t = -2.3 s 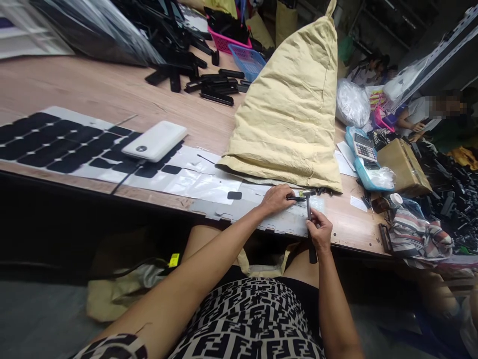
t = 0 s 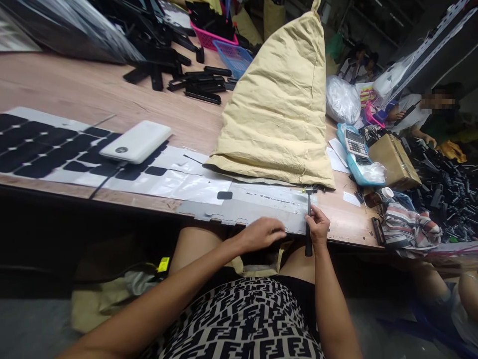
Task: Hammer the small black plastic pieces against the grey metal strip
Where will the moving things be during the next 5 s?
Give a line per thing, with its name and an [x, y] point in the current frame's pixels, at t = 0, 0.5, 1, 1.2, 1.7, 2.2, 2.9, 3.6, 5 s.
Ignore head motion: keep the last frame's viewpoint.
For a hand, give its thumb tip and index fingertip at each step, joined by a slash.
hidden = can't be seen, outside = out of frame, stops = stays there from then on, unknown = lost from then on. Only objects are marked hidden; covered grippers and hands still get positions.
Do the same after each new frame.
small black plastic piece: hidden hidden hidden [285, 174] [285, 198] [284, 196] [286, 196] [287, 193] hidden
left hand: [284, 233]/[284, 236] [275, 182]/[278, 167] [292, 175]/[284, 169] [287, 175]/[284, 172] [287, 201]/[288, 194] [286, 199]/[285, 196] [286, 198]/[286, 196] [284, 189]/[280, 199] [279, 169]/[282, 164]
right hand: [307, 215]/[309, 204] [307, 216]/[309, 205] [306, 216]/[309, 204] [306, 216]/[308, 205] [306, 216]/[308, 205] [302, 220]/[301, 206] stops

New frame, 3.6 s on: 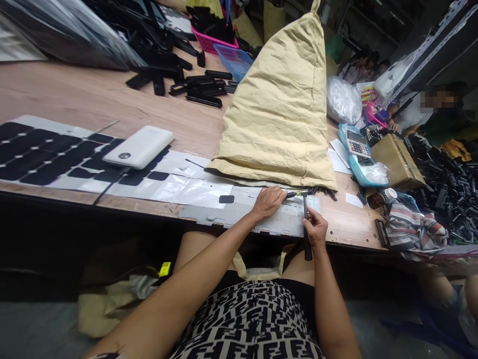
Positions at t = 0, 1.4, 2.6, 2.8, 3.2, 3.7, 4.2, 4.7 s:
left hand: [285, 192]/[281, 201] [280, 171]/[284, 166] [288, 200]/[288, 196] [287, 201]/[288, 196] [287, 200]/[289, 196] [287, 200]/[289, 197] [287, 194]/[283, 202] [287, 195]/[282, 202]

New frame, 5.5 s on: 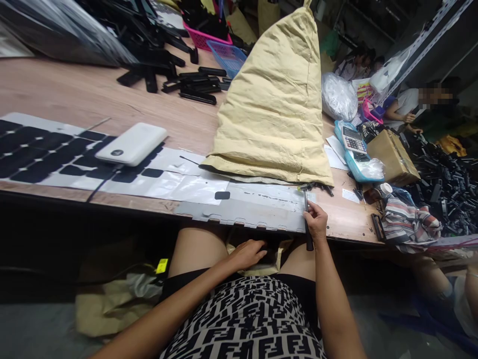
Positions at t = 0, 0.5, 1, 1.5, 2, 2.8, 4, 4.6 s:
small black plastic piece: hidden hidden [297, 181] [290, 189] [289, 194] [288, 193] stops

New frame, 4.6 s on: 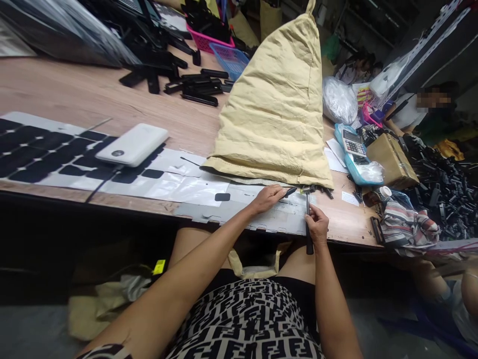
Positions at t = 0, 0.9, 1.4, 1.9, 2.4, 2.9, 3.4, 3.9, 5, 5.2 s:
small black-handled hammer: [308, 215] [318, 216] [314, 216] [309, 216] [299, 216] [296, 214] [310, 214] [313, 213] [302, 214] [303, 214]
small black plastic piece: hidden hidden [297, 185] [283, 194] [282, 192] [282, 192] [278, 213] hidden hidden hidden
left hand: [286, 191]/[283, 201] [299, 205]/[300, 203] [292, 190]/[294, 186] [283, 196]/[284, 192] [283, 195]/[284, 192] [282, 195]/[285, 192] [280, 216]/[281, 214] [281, 226]/[280, 222] [286, 195]/[287, 191] [286, 195]/[287, 191]
right hand: [307, 215]/[308, 203] [318, 210]/[322, 203] [313, 211]/[317, 202] [307, 213]/[310, 202] [298, 216]/[296, 202] [294, 215]/[292, 202] [308, 209]/[314, 198] [311, 209]/[318, 198] [300, 216]/[298, 200] [300, 216]/[299, 199]

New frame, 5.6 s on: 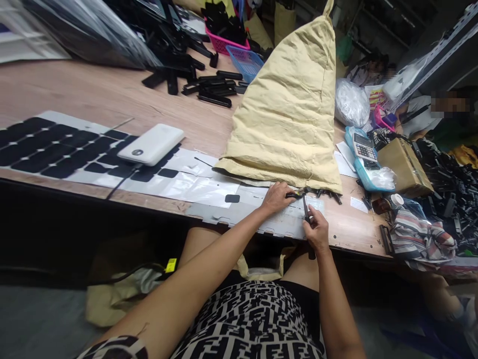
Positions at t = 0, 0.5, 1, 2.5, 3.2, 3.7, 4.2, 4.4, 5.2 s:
small black-handled hammer: [308, 219] [318, 218] [318, 218] [323, 220] [312, 223] [307, 223] [318, 224] stops
small black plastic piece: [294, 195] [296, 192] [292, 207] hidden hidden hidden hidden hidden hidden
small black plastic piece: hidden hidden hidden [301, 197] [295, 198] [293, 198] [288, 219] [275, 250] hidden
left hand: [294, 198]/[294, 194] [292, 190]/[289, 200] [289, 206]/[288, 212] [299, 200]/[300, 197] [294, 201]/[296, 199] [294, 201]/[295, 200] [290, 225]/[290, 221] [275, 252]/[279, 249] [280, 182]/[279, 182]
right hand: [305, 221]/[307, 204] [315, 216]/[319, 204] [316, 216]/[319, 204] [322, 215]/[328, 206] [310, 225]/[309, 209] [305, 226]/[303, 210] [314, 223]/[318, 208] stops

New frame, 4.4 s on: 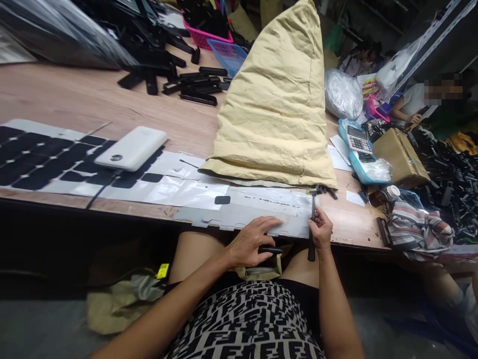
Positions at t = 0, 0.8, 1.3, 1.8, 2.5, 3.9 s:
small black-handled hammer: [313, 220] [312, 222] [312, 221] [311, 221] [299, 223] [308, 216]
small black plastic piece: hidden hidden [275, 181] [286, 199] [284, 197] hidden
left hand: [270, 251]/[274, 247] [273, 180]/[271, 179] [273, 180]/[279, 177] [286, 202]/[287, 198] [285, 201]/[285, 197] unknown
right hand: [309, 220]/[313, 205] [308, 221]/[312, 205] [308, 221]/[312, 205] [308, 222]/[312, 205] [299, 225]/[296, 206] [306, 215]/[308, 200]

